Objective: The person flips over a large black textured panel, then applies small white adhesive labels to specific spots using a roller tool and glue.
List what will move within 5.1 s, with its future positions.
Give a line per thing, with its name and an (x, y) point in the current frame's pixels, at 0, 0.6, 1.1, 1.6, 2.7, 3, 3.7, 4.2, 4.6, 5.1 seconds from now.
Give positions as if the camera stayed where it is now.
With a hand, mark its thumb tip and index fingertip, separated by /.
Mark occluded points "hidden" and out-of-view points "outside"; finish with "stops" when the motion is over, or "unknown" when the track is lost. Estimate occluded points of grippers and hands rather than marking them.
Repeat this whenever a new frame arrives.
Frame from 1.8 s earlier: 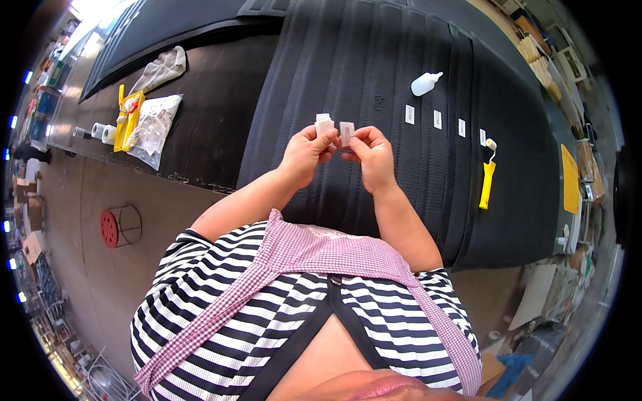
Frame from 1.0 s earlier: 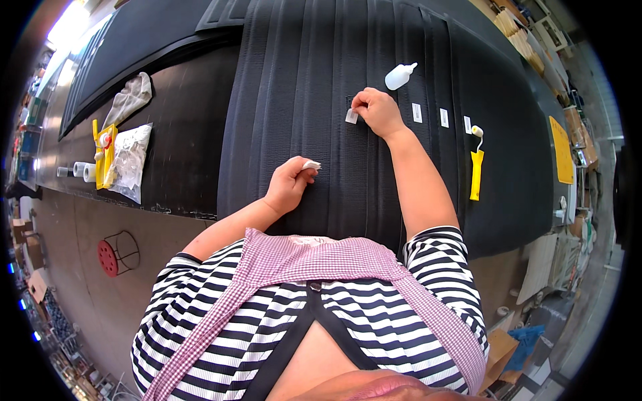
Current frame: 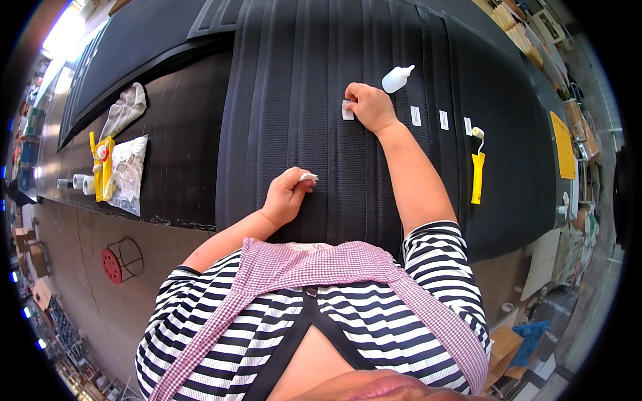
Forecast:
yellow-handled roller: (478, 168) (478, 168) (478, 168) (449, 160) (369, 124) (358, 141) (417, 156) (427, 125) (427, 130) (427, 130)
stack of small white labels: (308, 177) (308, 179) (310, 178) (310, 176) (313, 177) (313, 178) (314, 178) (305, 157) (314, 146) (309, 148)
left hand: (306, 181)/(313, 182) (305, 181)/(313, 182) (306, 182)/(314, 183) (307, 181)/(314, 178) (308, 181)/(315, 181) (308, 181)/(315, 181) (310, 182)/(317, 181) (312, 165)/(317, 167) (324, 152)/(326, 154) (326, 160)/(323, 155)
right hand: (349, 102)/(350, 98) (349, 107)/(351, 103) (458, 152)/(464, 147) (439, 183)/(455, 160) (370, 148)/(374, 122) (363, 169)/(365, 142) (405, 180)/(422, 159) (424, 145)/(436, 129) (336, 161)/(338, 149) (331, 155)/(331, 146)

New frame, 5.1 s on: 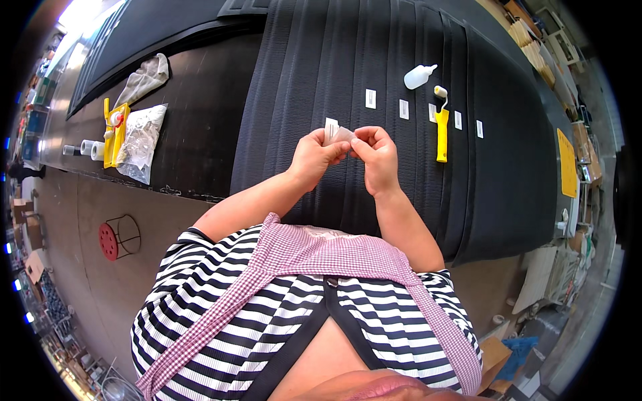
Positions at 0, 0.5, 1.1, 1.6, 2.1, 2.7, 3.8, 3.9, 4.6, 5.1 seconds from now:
white plastic glue bottle: (418, 77) (418, 77) (418, 77) (418, 77) (390, 83) (353, 75) (360, 84) (360, 85) (370, 84) (367, 87)
stack of small white labels: (332, 130) (332, 131) (338, 137) (318, 143) (294, 159) stops
small white label: (345, 134) (355, 136) (355, 151) (328, 139) (300, 151) stops
left hand: (348, 142)/(344, 138) (335, 133)/(342, 136) (340, 140)/(347, 144) (318, 149)/(321, 152) (295, 163)/(297, 161) stops
right hand: (354, 138)/(355, 130) (362, 135)/(361, 132) (363, 154)/(362, 150) (412, 88)/(436, 85) (399, 84)/(393, 84) (345, 77)/(357, 78) (351, 79)/(354, 85) (350, 80)/(353, 86) (360, 79)/(367, 84) (356, 83)/(361, 87)

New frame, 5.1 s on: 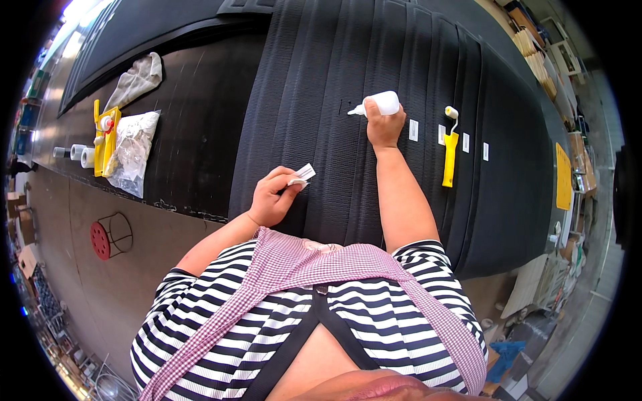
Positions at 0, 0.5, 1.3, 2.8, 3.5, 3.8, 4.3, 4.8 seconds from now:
white plastic glue bottle: (378, 104) (372, 106) (375, 99) (402, 79) stops
stack of small white labels: (298, 181) (298, 182) (298, 182) (296, 182) (295, 166) (320, 165) (324, 180) (323, 180)
small white label: (306, 172) (306, 172) (305, 172) (305, 173) (304, 158) (326, 153) (344, 117) (344, 107)
right hand: (366, 99)/(371, 102) (360, 101)/(364, 104) (363, 93)/(369, 97) (410, 73)/(395, 77) (401, 81)/(378, 86) (332, 143)/(328, 143) (348, 110)/(351, 109) (347, 101)/(350, 103)

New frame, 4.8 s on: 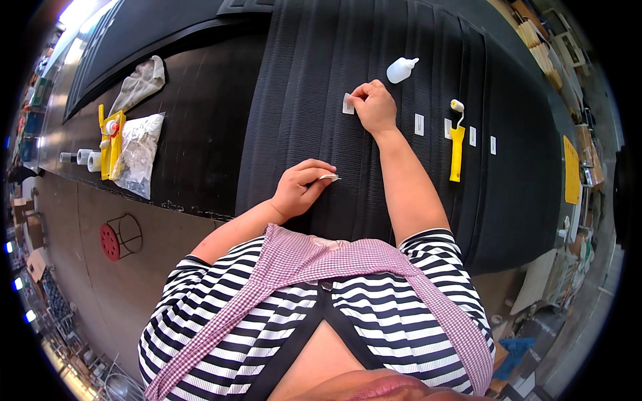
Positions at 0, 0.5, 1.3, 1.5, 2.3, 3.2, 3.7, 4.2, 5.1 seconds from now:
yellow-handled roller: (457, 143) (457, 143) (454, 145) (377, 147) (369, 112) (357, 140) (423, 150) stops
white plastic glue bottle: (401, 70) (401, 70) (401, 70) (401, 70) (401, 70) (401, 70) (401, 70) (401, 70) (347, 89)
stack of small white labels: (329, 177) (330, 177) (332, 174) (332, 173) (332, 174) (333, 172) (332, 173) (331, 160) (292, 166)
left hand: (330, 180)/(333, 177) (329, 179)/(333, 177) (332, 177)/(335, 175) (330, 177)/(333, 174) (332, 178)/(336, 175) (331, 178)/(335, 174) (333, 177)/(335, 174) (332, 162)/(338, 164) (294, 172)/(294, 170)
right hand: (352, 97)/(355, 99) (351, 99)/(353, 95) (441, 164)/(457, 144) (381, 179)/(390, 148) (374, 134)/(374, 111) (359, 172)/(361, 143) (412, 177)/(431, 156) (357, 177)/(357, 168) (348, 89)/(360, 78)

